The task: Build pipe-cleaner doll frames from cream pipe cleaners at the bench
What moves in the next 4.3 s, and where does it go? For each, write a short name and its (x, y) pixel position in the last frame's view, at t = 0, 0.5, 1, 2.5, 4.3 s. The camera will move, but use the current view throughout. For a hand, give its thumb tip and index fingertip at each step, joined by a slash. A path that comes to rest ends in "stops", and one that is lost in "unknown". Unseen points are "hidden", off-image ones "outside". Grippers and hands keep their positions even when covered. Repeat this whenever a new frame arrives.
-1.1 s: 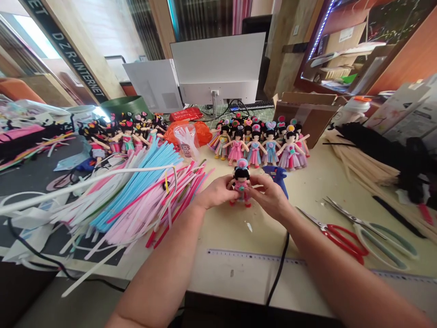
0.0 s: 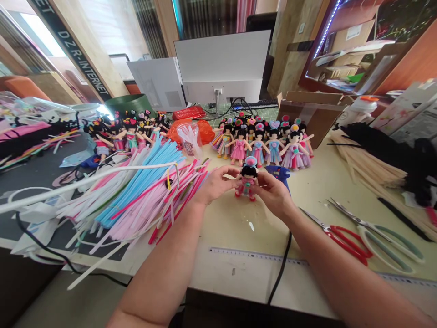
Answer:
right hand: (249, 185)/(247, 178) (248, 185)/(247, 177) (251, 183)/(250, 175) (252, 180)/(256, 184) (245, 185)/(244, 175)

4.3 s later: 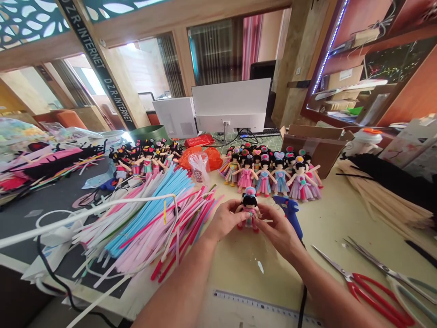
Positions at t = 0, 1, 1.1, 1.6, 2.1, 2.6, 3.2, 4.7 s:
pipe-cleaner doll with pink dress and red shoes: (249, 210) (253, 209) (254, 210) (256, 212) (261, 213) (261, 212) (260, 211) (236, 198)
left hand: (252, 214)/(250, 207) (248, 205)/(243, 206) (248, 206)/(243, 207) (252, 207)/(248, 208) (250, 205)/(247, 212) (253, 213)/(247, 215) (254, 209)/(249, 215) (235, 196)/(232, 193)
right hand: (253, 217)/(253, 205) (255, 216)/(252, 204) (255, 216)/(252, 204) (256, 216)/(255, 205) (257, 215)/(257, 207) (258, 213)/(257, 205) (258, 213)/(256, 205) (264, 211)/(261, 206)

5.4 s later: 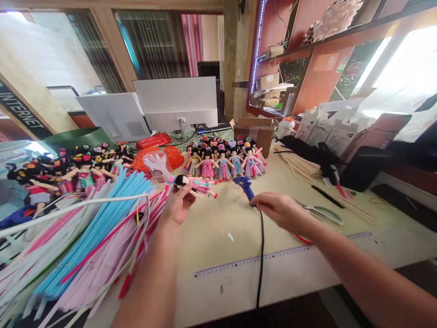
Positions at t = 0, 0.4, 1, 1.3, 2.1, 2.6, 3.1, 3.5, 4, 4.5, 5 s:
scissors with white and grey-green handles: (321, 213) (311, 214) (265, 204) (225, 195) (225, 217) (227, 218) (229, 218) (230, 218) (232, 215) stops
left hand: (194, 184)/(189, 181) (194, 185)/(193, 183) (188, 184)/(190, 181) (188, 183)/(189, 180) (187, 191)/(183, 170) (193, 193)/(189, 172) (192, 195)/(192, 173) (193, 194)/(193, 178) (196, 194)/(190, 174) (192, 194)/(188, 172) (197, 197)/(196, 180)
right hand: (259, 205)/(250, 207) (316, 219)/(309, 210) unknown

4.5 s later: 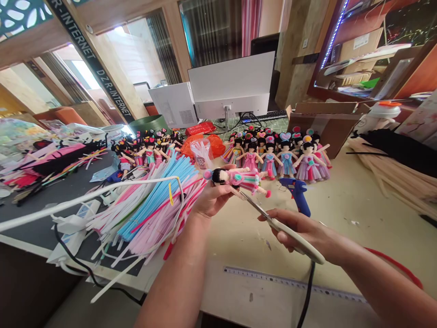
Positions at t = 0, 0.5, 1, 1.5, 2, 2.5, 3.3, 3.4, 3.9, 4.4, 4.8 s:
left hand: (233, 187)/(232, 162) (238, 192)/(239, 172) (241, 188)/(238, 171) (241, 186)/(237, 167) (240, 184)/(235, 168) (235, 182)/(233, 168) (239, 184)/(238, 172) stops
right hand: (271, 234)/(258, 223) (276, 234)/(258, 224) (270, 232)/(258, 219) (266, 231)/(257, 217) (268, 225)/(256, 216) (276, 236)/(259, 227) (274, 234)/(258, 225) (273, 235)/(258, 224) stops

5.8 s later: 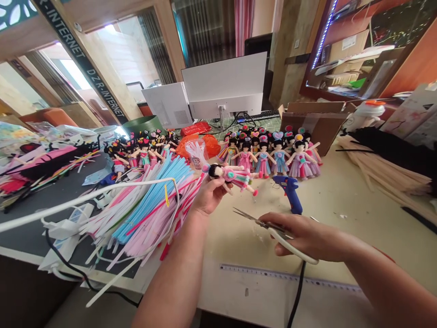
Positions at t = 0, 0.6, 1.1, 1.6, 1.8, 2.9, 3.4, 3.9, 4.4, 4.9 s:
pipe-cleaner doll with pink dress and red shoes: (231, 175) (228, 185) (238, 189) (250, 196) (254, 197) (256, 195) (258, 195) (252, 196) (236, 184) (239, 184)
scissors with white and grey-green handles: (275, 234) (340, 235) (395, 236) stops
left hand: (226, 180)/(225, 165) (226, 174)/(230, 173) (236, 180)/(240, 175) (250, 186)/(251, 184) (255, 187)/(256, 188) (260, 197)/(255, 185) (252, 184)/(252, 184) (260, 194)/(254, 192) (240, 176)/(234, 180) (242, 177)/(246, 180)

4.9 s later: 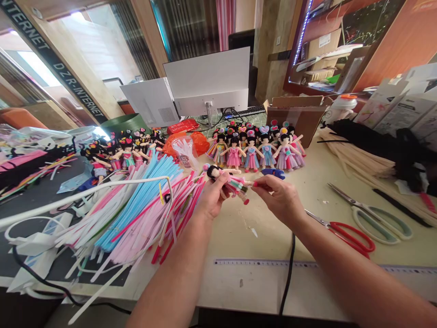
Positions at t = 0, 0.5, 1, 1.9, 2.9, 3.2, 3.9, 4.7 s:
left hand: (231, 171)/(235, 174) (231, 172)/(232, 175) (224, 168)/(227, 171) (226, 169)/(231, 171) (226, 171)/(230, 176) (223, 168)/(228, 172) (227, 169)/(230, 172) (229, 171)/(232, 173)
right hand: (253, 186)/(253, 190) (252, 187)/(254, 190) (241, 200)/(246, 195) (247, 193)/(247, 196) (248, 192)/(248, 197) (242, 196)/(246, 193) (245, 195)/(248, 197) (251, 188)/(254, 185)

